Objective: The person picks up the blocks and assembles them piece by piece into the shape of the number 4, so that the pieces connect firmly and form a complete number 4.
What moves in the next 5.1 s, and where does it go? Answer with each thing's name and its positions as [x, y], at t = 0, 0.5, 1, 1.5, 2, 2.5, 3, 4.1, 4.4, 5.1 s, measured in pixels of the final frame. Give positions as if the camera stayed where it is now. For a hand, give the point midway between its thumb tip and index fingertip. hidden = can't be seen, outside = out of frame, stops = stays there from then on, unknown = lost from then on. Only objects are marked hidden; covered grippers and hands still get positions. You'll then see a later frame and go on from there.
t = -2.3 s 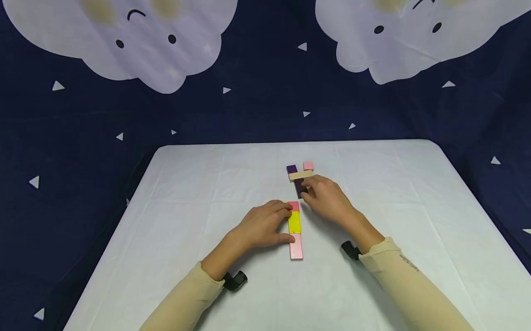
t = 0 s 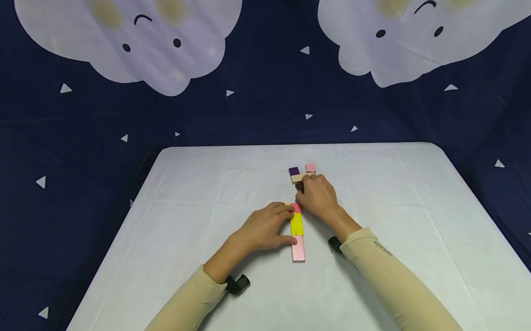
dark brown rectangular block: [300, 188] [299, 187] [301, 188] [302, 188] [304, 190] [305, 196] [308, 200] [312, 209] stops
right hand: [305, 190] [304, 189] [304, 187] [303, 188] [305, 190] [305, 195] [307, 200] [311, 209] stops

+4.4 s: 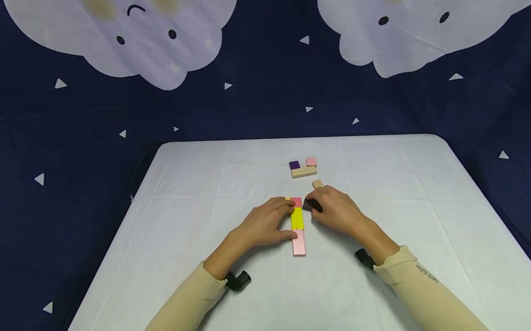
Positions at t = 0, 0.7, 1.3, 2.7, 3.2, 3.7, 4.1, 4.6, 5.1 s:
right hand: [311, 205] [311, 205] [310, 204] [322, 187] [323, 190] [323, 189] [322, 186] [317, 183] [313, 183]

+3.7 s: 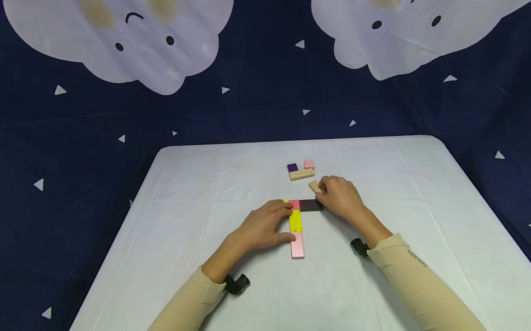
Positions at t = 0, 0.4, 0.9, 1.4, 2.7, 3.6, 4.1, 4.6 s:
long natural wood block: [316, 188] [315, 187] [310, 184] [306, 184] [294, 184] [291, 185] stops
right hand: [321, 191] [319, 188] [314, 185] [310, 185] [296, 184] [292, 188] stops

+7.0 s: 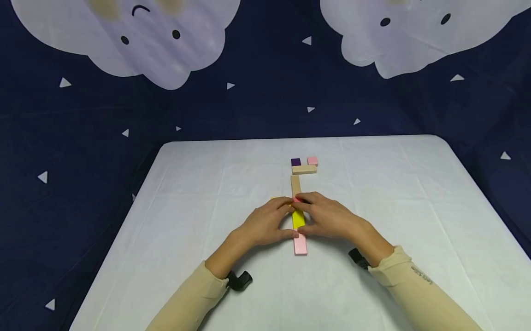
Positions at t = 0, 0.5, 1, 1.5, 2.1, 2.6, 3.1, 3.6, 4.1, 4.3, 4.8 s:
left hand: [298, 222] [299, 221] [299, 222] [298, 221] [290, 199] [292, 183] [292, 175] [289, 167] [289, 162] [290, 164] [293, 164]

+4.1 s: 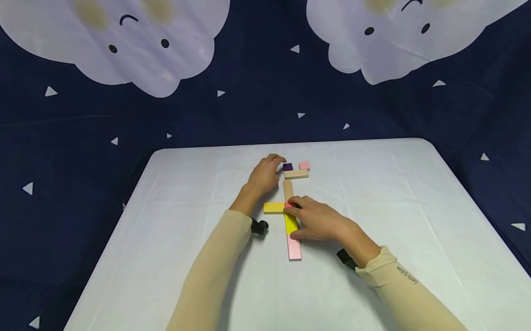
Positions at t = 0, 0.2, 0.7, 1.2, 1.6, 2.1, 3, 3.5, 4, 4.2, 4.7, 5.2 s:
small purple square block: [288, 166] [288, 166] [287, 168] [284, 170] [282, 171] [279, 171] [275, 176] [273, 179] [268, 186] [266, 187] [262, 191] [258, 193]
left hand: [281, 167] [282, 168] [285, 169] [285, 171] [281, 173] [281, 171] [278, 176] [276, 179] [272, 186] [269, 188] [264, 191] [261, 194]

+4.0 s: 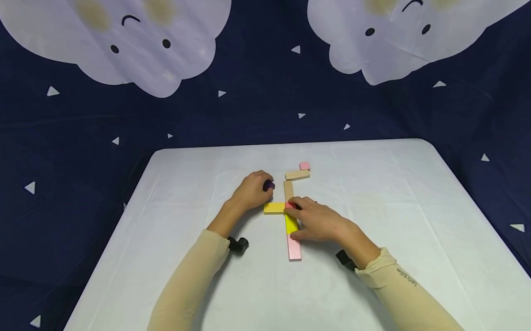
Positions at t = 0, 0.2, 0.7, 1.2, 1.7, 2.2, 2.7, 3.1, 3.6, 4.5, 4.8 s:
small purple square block: [269, 186] [266, 187] [262, 191] [259, 193] [257, 198] [256, 202] [256, 204] [257, 205] stops
left hand: [272, 186] [269, 188] [264, 191] [262, 194] [261, 200] [260, 205] [261, 209] [263, 209] [264, 209] [269, 197] [275, 189]

